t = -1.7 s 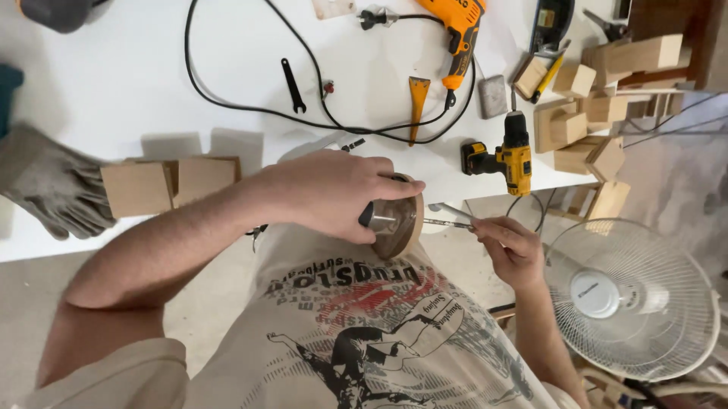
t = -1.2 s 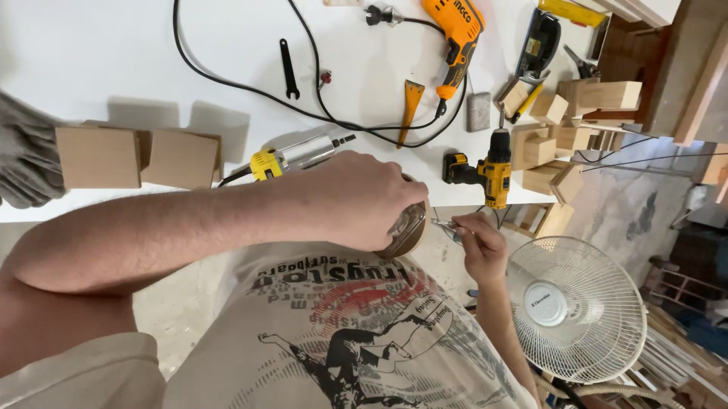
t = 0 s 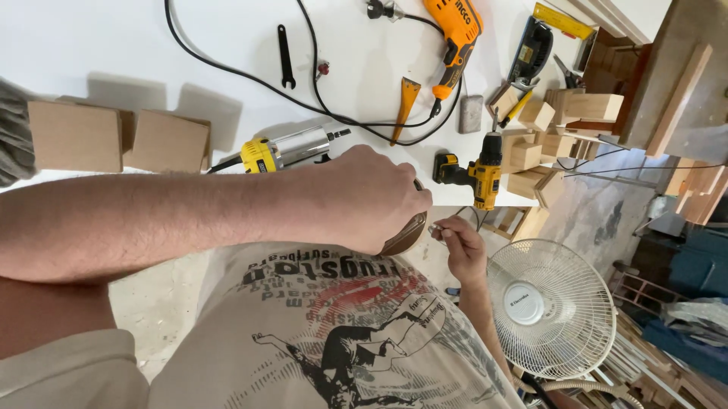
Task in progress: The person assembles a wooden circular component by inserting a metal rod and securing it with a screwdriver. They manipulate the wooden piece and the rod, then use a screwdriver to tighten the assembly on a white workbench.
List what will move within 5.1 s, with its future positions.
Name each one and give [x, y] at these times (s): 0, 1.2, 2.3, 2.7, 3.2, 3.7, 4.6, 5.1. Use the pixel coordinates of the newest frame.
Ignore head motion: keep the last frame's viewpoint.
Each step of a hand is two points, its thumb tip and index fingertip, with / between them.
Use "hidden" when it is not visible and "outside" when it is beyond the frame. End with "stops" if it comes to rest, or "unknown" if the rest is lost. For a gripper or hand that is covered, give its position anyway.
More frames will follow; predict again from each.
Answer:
round wooden plate on clear router base: [406, 232] [412, 198] [404, 202] [397, 205] [365, 200] [363, 192] [356, 193] [363, 195]
long screwdriver with yellow handle: [437, 232] [451, 208] [461, 194] [457, 198] [420, 202] [388, 218] [447, 192] [465, 256]
left hand: [382, 218]/[407, 206] [385, 211]/[387, 187] [381, 216]/[388, 182] [379, 215]/[389, 172] [331, 206]/[391, 177] [382, 225]/[376, 154] [347, 212]/[377, 157] [354, 213]/[383, 163]
right hand: [443, 229]/[438, 227] [405, 207]/[406, 189] [412, 203]/[407, 193] [404, 205]/[402, 196] [366, 223]/[373, 198] [360, 234]/[372, 201] [439, 233]/[437, 213] [504, 292]/[505, 277]

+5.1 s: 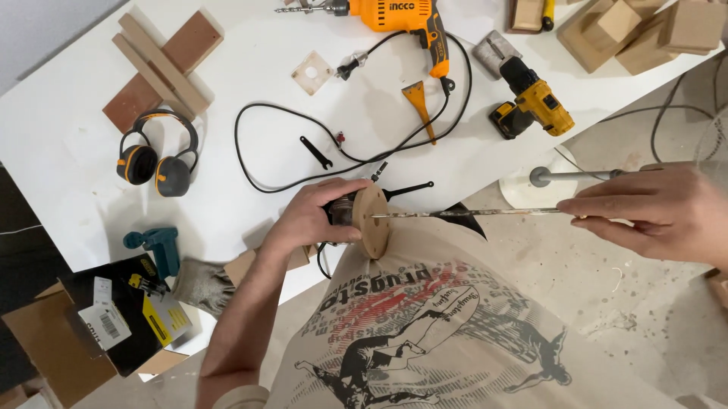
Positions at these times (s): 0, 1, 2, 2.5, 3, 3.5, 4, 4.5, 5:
round wooden plate on clear router base: [365, 219] [366, 223] [366, 228] [364, 226] [364, 229] [357, 231] [358, 226] [361, 233] [354, 235]
long screwdriver with yellow handle: [500, 212] [505, 221] [508, 207] [499, 206] [504, 207] [499, 194] [493, 185] [488, 189] [479, 201]
left hand: [362, 237]/[370, 185] [369, 244]/[374, 189] [379, 250]/[374, 186] [376, 248]/[370, 186] [375, 253]/[369, 190] [357, 253]/[358, 197] [351, 261]/[354, 185] [351, 268]/[356, 192] [351, 271]/[342, 198]
right hand: [583, 225]/[563, 210] [578, 219]/[567, 221] [572, 205]/[577, 220] [570, 223]/[584, 213] [577, 218]/[574, 205] [582, 207]/[577, 169] [549, 197]/[552, 168] [594, 177]/[570, 173] [556, 222]/[555, 186]

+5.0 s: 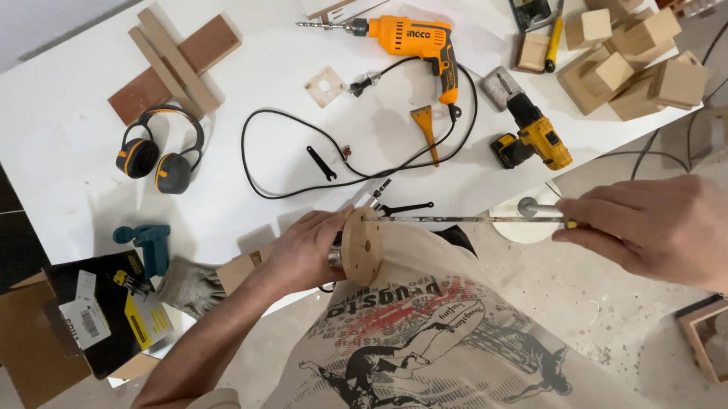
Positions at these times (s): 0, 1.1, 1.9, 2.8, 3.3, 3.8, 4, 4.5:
round wooden plate on clear router base: [358, 245] [354, 246] [357, 251] [358, 213] [389, 132] [376, 128] stops
long screwdriver with yellow handle: [489, 219] [475, 244] [465, 254] [396, 132] [453, 38] [426, 26] [424, 85] [419, 100]
left hand: [351, 282]/[350, 207] [358, 289]/[341, 205] [352, 283]/[352, 212] [353, 239]/[352, 178] [366, 134]/[371, 126] [358, 128]/[354, 126] [331, 123]/[329, 126] [311, 86]/[309, 85]
right hand: [561, 244]/[562, 211] [582, 256]/[566, 221] [569, 269]/[551, 231] [441, 193]/[456, 195] [406, 123]/[428, 127] [416, 113]/[427, 123] [431, 161]/[433, 155] [431, 159]/[434, 153]

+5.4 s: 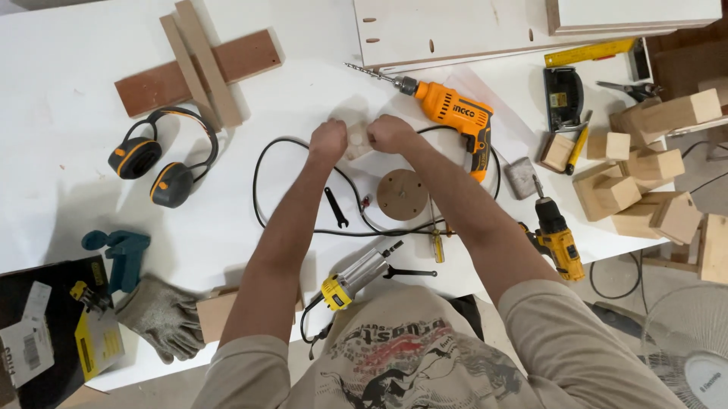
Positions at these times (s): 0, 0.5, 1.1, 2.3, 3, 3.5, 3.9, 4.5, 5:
long screwdriver with yellow handle: [435, 227] [435, 227] [435, 227] [435, 227] [455, 237] [490, 235] [563, 351] [492, 342] [486, 338]
left hand: [341, 132]/[338, 134] [339, 137]/[339, 137] [363, 187]/[360, 183] [382, 205]/[379, 202] [381, 207]/[376, 199] [402, 210]/[404, 197] [386, 218]/[375, 193] [387, 216]/[383, 202] [388, 216]/[382, 202]
right hand: [373, 146]/[376, 142] [397, 165]/[397, 160] [416, 217]/[416, 211] [410, 213]/[412, 209] [434, 233]/[442, 230] [476, 240]/[484, 235] [513, 255]/[522, 245] [451, 227]/[455, 213] [441, 226]/[448, 211]

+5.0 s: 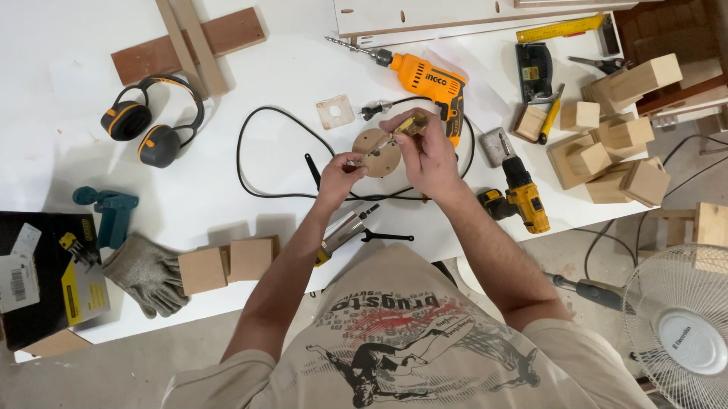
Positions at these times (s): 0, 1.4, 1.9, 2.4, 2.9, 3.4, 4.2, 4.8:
long screwdriver with yellow handle: [390, 137] [374, 120] [372, 116] [380, 141] [369, 118] [382, 115] stops
left hand: [367, 168]/[362, 156] [368, 168]/[360, 158] [367, 169]/[361, 158] [368, 166]/[361, 155] [366, 155]/[361, 155] [371, 153]/[365, 155] [376, 169]/[367, 145] [378, 168]/[367, 147]
right hand: [396, 133]/[402, 119] [363, 115]/[388, 107] [363, 115]/[364, 90] [360, 138]/[377, 129] [356, 140]/[361, 125] [363, 134]/[366, 127] [363, 134]/[368, 125] [361, 130]/[382, 129]

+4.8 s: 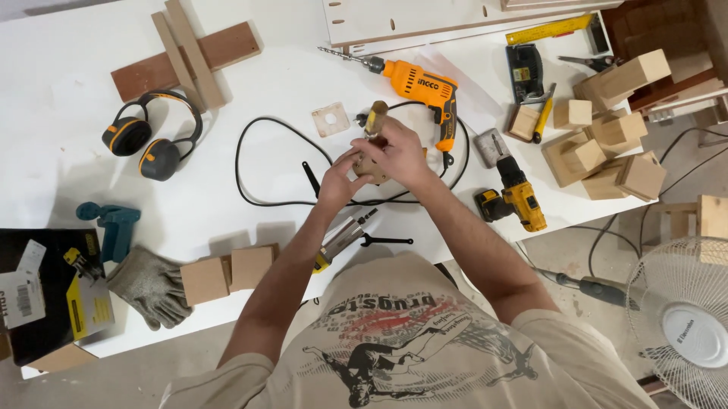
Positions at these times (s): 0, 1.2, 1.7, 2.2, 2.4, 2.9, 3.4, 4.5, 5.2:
long screwdriver with yellow handle: [372, 124] [409, 148] [405, 147] [390, 143] [371, 142] [367, 143] [369, 131] [384, 139] [435, 148]
left hand: [373, 175]/[362, 154] [360, 172]/[362, 163] [359, 171]/[360, 161] [360, 172]/[361, 162] [364, 173]/[362, 161] [372, 177]/[361, 161] [364, 164]/[363, 165] [366, 162]/[364, 163] [388, 178]/[387, 166]
right hand: [354, 139]/[374, 137] [390, 155]/[397, 152] [387, 153]/[390, 149] [373, 152]/[384, 154] [356, 150]/[368, 155] [356, 155]/[368, 151] [350, 152]/[368, 147] [357, 148]/[371, 156] [410, 157]/[413, 160]

